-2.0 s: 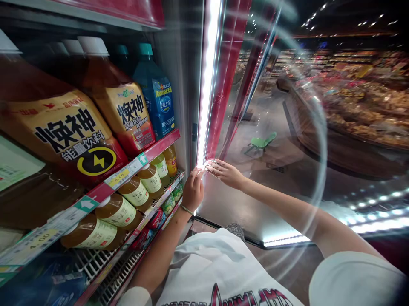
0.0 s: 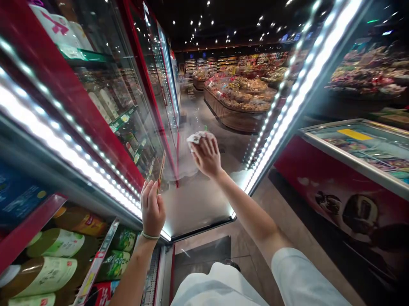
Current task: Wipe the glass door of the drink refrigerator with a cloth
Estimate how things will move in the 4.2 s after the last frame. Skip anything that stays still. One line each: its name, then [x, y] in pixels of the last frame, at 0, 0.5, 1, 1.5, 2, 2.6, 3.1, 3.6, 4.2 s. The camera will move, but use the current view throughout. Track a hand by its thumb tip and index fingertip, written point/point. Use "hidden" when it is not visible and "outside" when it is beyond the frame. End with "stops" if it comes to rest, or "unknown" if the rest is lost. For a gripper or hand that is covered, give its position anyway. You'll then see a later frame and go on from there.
small white cloth: [196, 138] [257, 148] [256, 132] [259, 138] [251, 158] [247, 160] [246, 149] [250, 147] [253, 149]
left hand: [159, 197]/[156, 183] [221, 165]/[231, 151] [228, 162]/[235, 148] [229, 169]/[233, 155] [218, 181]/[222, 168] [212, 195]/[217, 186] [205, 195]/[211, 191] [197, 193]/[202, 189] [186, 185]/[187, 179]
right hand: [194, 153]/[189, 141] [251, 154]/[252, 143] [252, 144]/[250, 134] [254, 148]/[254, 137] [249, 163]/[247, 154] [244, 165]/[245, 155] [245, 156]/[243, 147] [247, 156]/[243, 146] [247, 162]/[244, 151]

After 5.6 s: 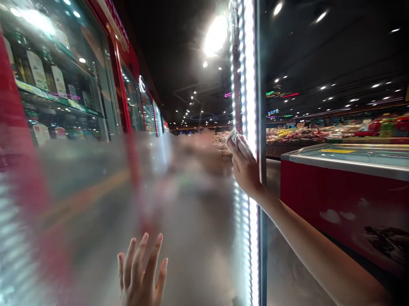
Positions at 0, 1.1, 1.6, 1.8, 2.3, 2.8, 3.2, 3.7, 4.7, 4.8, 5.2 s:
small white cloth: [233, 137] [220, 123] [193, 113] [192, 129] [187, 116] [153, 124] [136, 128] [129, 140] [53, 138] [48, 148] [15, 160]
left hand: [157, 258]/[161, 240] [138, 206]/[137, 185] [146, 189]/[147, 166] [144, 189]/[145, 167] [141, 191]/[142, 168] [131, 195]/[130, 171] [126, 197]/[126, 173] [106, 205]/[103, 178] [94, 227]/[83, 203] [92, 231]/[80, 207] [72, 243]/[53, 220]
right hand: [233, 152]/[223, 137] [220, 142]/[210, 125] [206, 138]/[190, 122] [201, 141]/[184, 128] [195, 140]/[178, 124] [175, 143]/[153, 130] [162, 143]/[137, 131] [150, 149]/[118, 140] [100, 149]/[52, 141] [97, 153]/[49, 148] [70, 161]/[1, 158]

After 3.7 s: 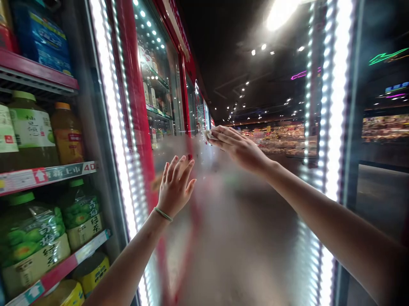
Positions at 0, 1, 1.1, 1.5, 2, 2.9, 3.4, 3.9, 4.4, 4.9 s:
small white cloth: [210, 135] [170, 135] [168, 140] [157, 146] [147, 140] [117, 155] [120, 163] [199, 146] [312, 156] [160, 164]
left hand: [192, 179]/[193, 161] [184, 192]/[181, 175] [182, 194]/[180, 177] [173, 199]/[168, 182] [164, 210]/[158, 194] [150, 215]/[141, 198] [144, 221]/[134, 205] [174, 208]/[166, 191] [217, 199]/[215, 179] [167, 208]/[159, 190]
right hand: [222, 142]/[204, 135] [190, 142]/[171, 136] [189, 144]/[169, 140] [176, 149]/[154, 145] [162, 148]/[140, 143] [133, 163]/[108, 161] [132, 170]/[108, 162] [210, 163]/[196, 148] [302, 172]/[308, 151] [167, 177]/[157, 166]

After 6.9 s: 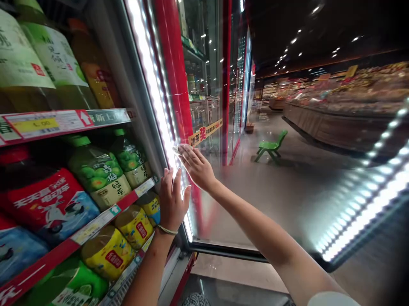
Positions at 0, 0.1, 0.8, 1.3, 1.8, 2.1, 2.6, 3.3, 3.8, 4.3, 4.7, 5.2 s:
small white cloth: [179, 150] [176, 156] [173, 160] [166, 116] [155, 93] [170, 153] [170, 113] [213, 171] [272, 163] [403, 131] outside outside
left hand: [189, 187]/[181, 170] [183, 188]/[174, 172] [180, 196]/[169, 178] [191, 195]/[182, 179] [188, 191]/[178, 177] [191, 192]/[179, 178] [196, 193]/[185, 179] [223, 200]/[212, 183] [280, 218]/[278, 195] [320, 226]/[327, 202] [364, 243]/[384, 216] [341, 232]/[357, 210]
right hand: [186, 163]/[176, 153] [181, 170]/[171, 160] [184, 165]/[164, 163] [178, 130]/[161, 134] [178, 118]/[157, 118] [180, 149]/[165, 154] [185, 129]/[158, 130] [236, 160]/[210, 156] [309, 157]/[277, 149] outside outside outside

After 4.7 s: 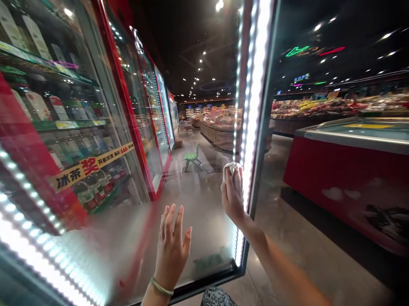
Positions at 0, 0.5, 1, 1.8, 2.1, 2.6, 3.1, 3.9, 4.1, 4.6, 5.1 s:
small white cloth: [232, 168] [229, 173] [166, 188] [203, 187] [141, 202] [105, 217] [86, 208] [50, 265] [13, 237] [53, 277] outside
left hand: [187, 227]/[183, 208] [188, 222]/[186, 205] [158, 222]/[151, 208] [136, 231]/[129, 218] [122, 239]/[111, 227] [119, 243]/[101, 235] [120, 249]/[96, 245] [66, 289]/[46, 282] [58, 297]/[33, 293] outside/[22, 303] outside
right hand: [225, 177]/[229, 160] [224, 184]/[227, 171] [175, 199]/[167, 189] [195, 197]/[197, 187] [150, 210]/[141, 203] [129, 214]/[109, 214] [109, 211]/[77, 212] [69, 260]/[38, 275] [48, 244]/outside [74, 275]/[39, 286] outside

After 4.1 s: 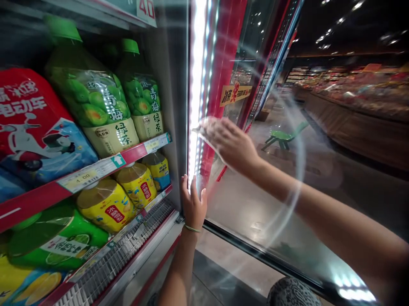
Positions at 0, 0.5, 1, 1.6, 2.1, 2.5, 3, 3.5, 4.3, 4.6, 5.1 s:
small white cloth: [203, 128] [202, 174] [204, 214] [237, 185] [334, 176] [293, 230] [360, 261] outside [292, 213] [344, 237] [351, 232]
left hand: [202, 190]/[195, 176] [197, 192]/[190, 179] [195, 202]/[191, 188] [214, 202]/[213, 189] [248, 213]/[254, 200] [283, 217]/[299, 204] [310, 230]/[337, 219] [306, 221]/[336, 211] [268, 209]/[278, 196] [263, 212]/[277, 201] [262, 213]/[275, 202]
right hand: [217, 147]/[195, 138] [213, 183]/[195, 175] [210, 214]/[201, 214] [250, 198]/[237, 189] [330, 197]/[328, 180] [304, 238]/[292, 229] [352, 264]/[342, 251] [396, 251]/outside [294, 221]/[288, 210] [328, 237]/[349, 233] [344, 234]/[370, 230]

